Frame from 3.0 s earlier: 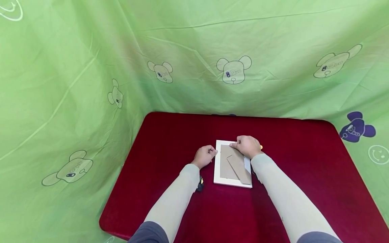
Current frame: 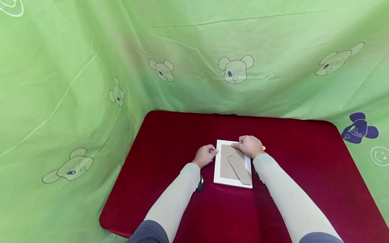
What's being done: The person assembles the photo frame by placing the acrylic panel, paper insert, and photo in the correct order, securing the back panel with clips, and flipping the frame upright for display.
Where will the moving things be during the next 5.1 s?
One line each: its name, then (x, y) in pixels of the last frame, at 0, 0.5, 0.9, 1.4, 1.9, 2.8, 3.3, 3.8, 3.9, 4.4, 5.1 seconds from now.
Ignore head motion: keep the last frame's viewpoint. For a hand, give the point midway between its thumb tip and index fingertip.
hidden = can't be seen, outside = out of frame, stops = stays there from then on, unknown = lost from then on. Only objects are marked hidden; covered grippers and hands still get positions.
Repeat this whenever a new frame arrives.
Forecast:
yellow-handled screwdriver: (249, 146) (249, 147) (249, 147) (249, 147) (249, 147) (249, 147) (249, 147) (256, 149) (259, 149) (265, 157) (265, 161)
right hand: (242, 147) (242, 147) (242, 147) (242, 148) (242, 148) (243, 147) (243, 147) (250, 149) (252, 150) (258, 156) (259, 158)

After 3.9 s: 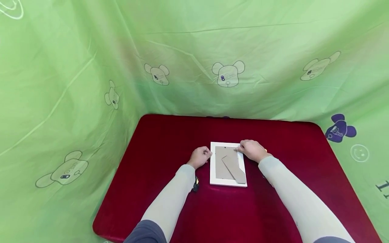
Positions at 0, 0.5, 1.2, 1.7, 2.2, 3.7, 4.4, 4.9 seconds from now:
yellow-handled screwdriver: (251, 149) (256, 156) (257, 160) (257, 162) (253, 163) (244, 170) stops
right hand: (245, 150) (250, 156) (252, 158) (253, 160) (252, 157) (245, 161) stops

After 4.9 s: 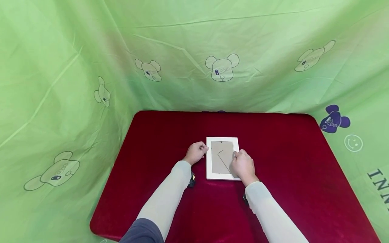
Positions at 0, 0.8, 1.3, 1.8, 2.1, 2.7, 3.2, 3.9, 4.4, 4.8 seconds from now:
yellow-handled screwdriver: (238, 163) (238, 164) (237, 164) (237, 164) (237, 164) (239, 165) (243, 166) (244, 166) (242, 169) (241, 171)
right hand: (240, 155) (239, 157) (238, 158) (239, 161) (239, 162) (241, 155) (243, 155) (240, 162) (236, 167) (234, 170)

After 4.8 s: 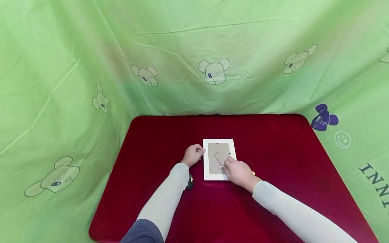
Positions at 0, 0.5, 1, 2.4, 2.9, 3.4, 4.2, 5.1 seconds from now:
right hand: (230, 169) (229, 170) (228, 170) (225, 175) stops

